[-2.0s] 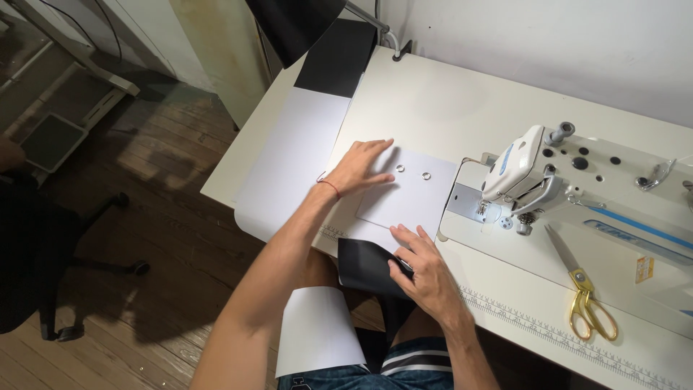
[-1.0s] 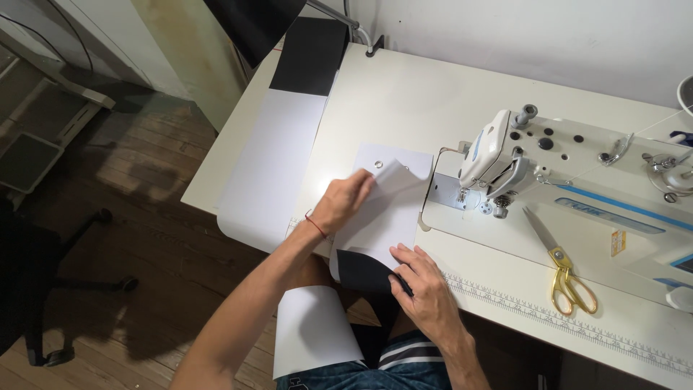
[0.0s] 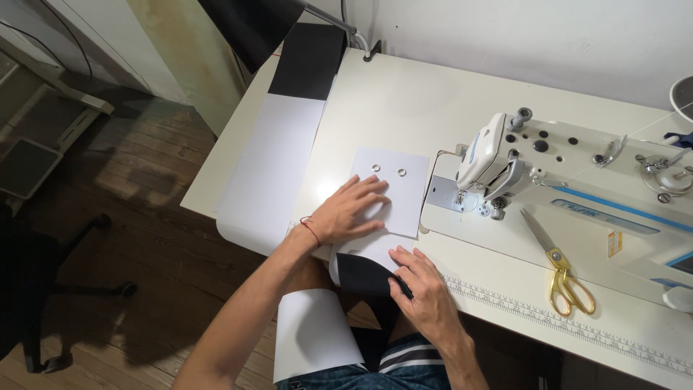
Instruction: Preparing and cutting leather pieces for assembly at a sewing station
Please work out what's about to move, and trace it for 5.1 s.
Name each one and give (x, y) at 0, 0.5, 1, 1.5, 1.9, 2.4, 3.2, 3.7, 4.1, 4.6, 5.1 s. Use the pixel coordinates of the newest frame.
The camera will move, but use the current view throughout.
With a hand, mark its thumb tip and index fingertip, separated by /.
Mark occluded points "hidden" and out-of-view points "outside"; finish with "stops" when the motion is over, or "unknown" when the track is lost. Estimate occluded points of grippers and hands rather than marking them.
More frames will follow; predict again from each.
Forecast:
white leather panel with two eyelets: (386, 207) (383, 206) (384, 207) (357, 210) (357, 210) (357, 210) (357, 210) (377, 214) (395, 221) (417, 235) (433, 224)
plain white leather piece: (316, 333) (316, 333) (316, 333) (316, 333) (307, 342) (295, 343) (376, 259) (298, 187) (286, 159) (301, 114) (301, 114)
black leather piece: (365, 276) (365, 275) (366, 278) (364, 288) (342, 289) (351, 277) (345, 285) (341, 290) (311, 242) (308, 221) (308, 221)
left hand: (383, 223)/(386, 198) (349, 199)/(352, 179) (372, 179)/(355, 138) (351, 209)/(346, 204) (314, 329)/(312, 289) (293, 344)/(299, 287) (354, 255)/(362, 238) (271, 156)/(272, 149) (257, 119)/(225, 90) (410, 207)/(410, 174) (415, 222)/(426, 199)
right hand: (390, 281)/(393, 281) (390, 280)/(393, 281) (392, 281)/(395, 281) (391, 277)/(394, 270) (391, 280)/(391, 272) (400, 266)/(420, 250) (411, 261)/(413, 258) (406, 271)/(389, 263) (375, 313)/(390, 275) (394, 314)/(408, 284) (436, 274)/(444, 258)

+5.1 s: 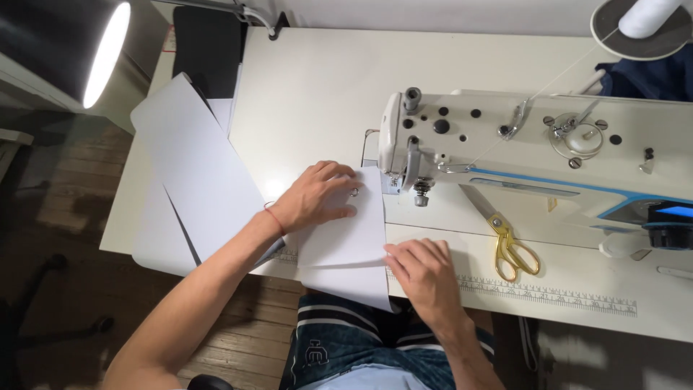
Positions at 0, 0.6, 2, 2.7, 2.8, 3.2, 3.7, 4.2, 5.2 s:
white leather panel with two eyelets: (346, 236) (344, 227) (243, 153) (263, 141) (257, 135) (225, 107) (225, 106) (229, 107) (234, 115)
gold-handled scissors: (502, 230) (502, 230) (500, 244) (404, 309) (397, 303) (371, 284) (364, 274) stops
left hand: (355, 214)/(362, 188) (353, 222)/(365, 189) (265, 146)/(255, 158) (331, 235)/(342, 218) (336, 230)/(340, 221) (334, 222)/(333, 219) (331, 225)/(335, 219) (332, 227)/(337, 221) (329, 246)/(335, 240)
right hand: (385, 266)/(388, 249) (351, 266)/(356, 251) (506, 280)/(536, 250) (407, 352)/(391, 334) unknown

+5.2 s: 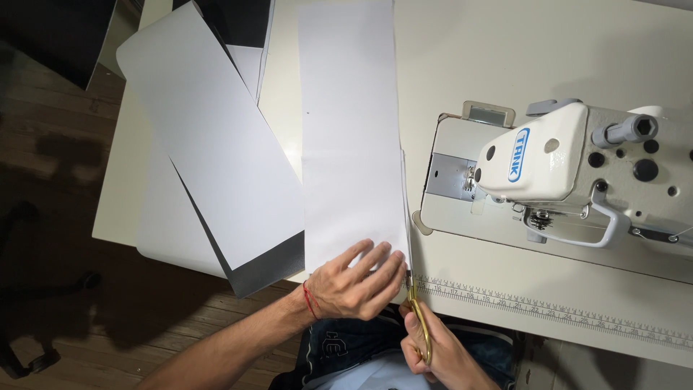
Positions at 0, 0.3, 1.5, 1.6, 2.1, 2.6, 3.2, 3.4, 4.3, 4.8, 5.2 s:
white leather panel with two eyelets: (351, 141) (352, 152) (365, 184) (367, 187) (373, 194) (373, 205) (370, 214) (369, 213) (368, 222) stops
left hand: (398, 272)/(403, 263) (398, 286)/(401, 274) (397, 332)/(402, 318) (396, 336)/(402, 320) (395, 346)/(403, 330) (401, 371)/(410, 346) (401, 372)/(401, 356) (395, 374)/(400, 354) (399, 381)/(397, 366) (389, 383)/(394, 365) (389, 374)/(391, 365)
right hand: (405, 316)/(388, 318) (400, 321)/(385, 313) (399, 326)/(384, 323) (404, 321)/(384, 320) (401, 317)/(389, 330) (407, 312)/(397, 332) (409, 309)/(402, 328) (409, 311)/(395, 326) (409, 306)/(392, 312) (397, 312)/(387, 300) (398, 308)/(384, 301)

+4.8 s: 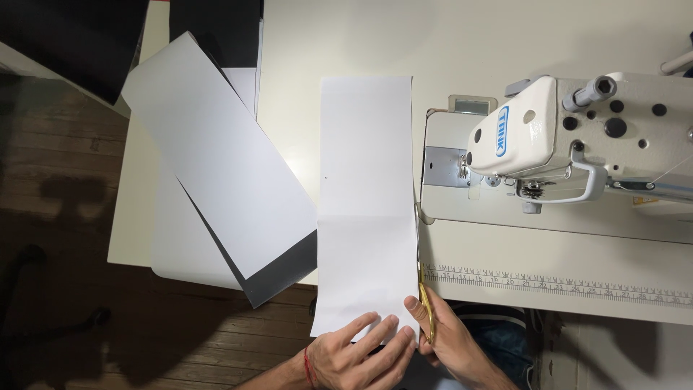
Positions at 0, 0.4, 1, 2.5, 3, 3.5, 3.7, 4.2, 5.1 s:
white leather panel with two eyelets: (367, 210) (367, 209) (363, 200) (431, 192) (373, 279) (407, 285) (390, 241) (398, 208) (412, 162)
gold-handled scissors: (421, 278) (418, 278) (448, 271) (610, 204) stops
left hand: (406, 359)/(409, 343) (405, 352)/(406, 343) (396, 338)/(405, 323) (444, 290)/(454, 282) (277, 339)/(267, 337) (309, 372)/(332, 227) (345, 212)/(296, 146) (350, 130)/(341, 79) (451, 185)/(434, 159)
right hand: (407, 298)/(396, 290) (407, 294)/(394, 292) (426, 294)/(423, 311) (513, 288)/(516, 261) (484, 266)/(434, 241) (451, 274)/(452, 189) (450, 255)/(464, 192) (454, 241)/(462, 213) (450, 249)/(458, 224)

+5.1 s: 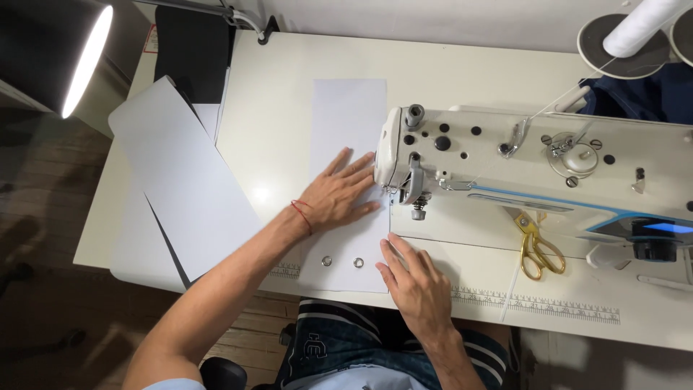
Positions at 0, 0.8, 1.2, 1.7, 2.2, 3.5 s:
left hand: (380, 207)/(371, 186) (382, 206)/(384, 174) (380, 202)/(385, 170) (382, 205)/(384, 185) (377, 218)/(383, 194) (377, 215)/(383, 188)
right hand: (378, 263)/(384, 241) (402, 203)/(426, 218) (403, 200)/(428, 217) (408, 192)/(425, 202) (424, 202)/(433, 212) (550, 272)/(581, 259)

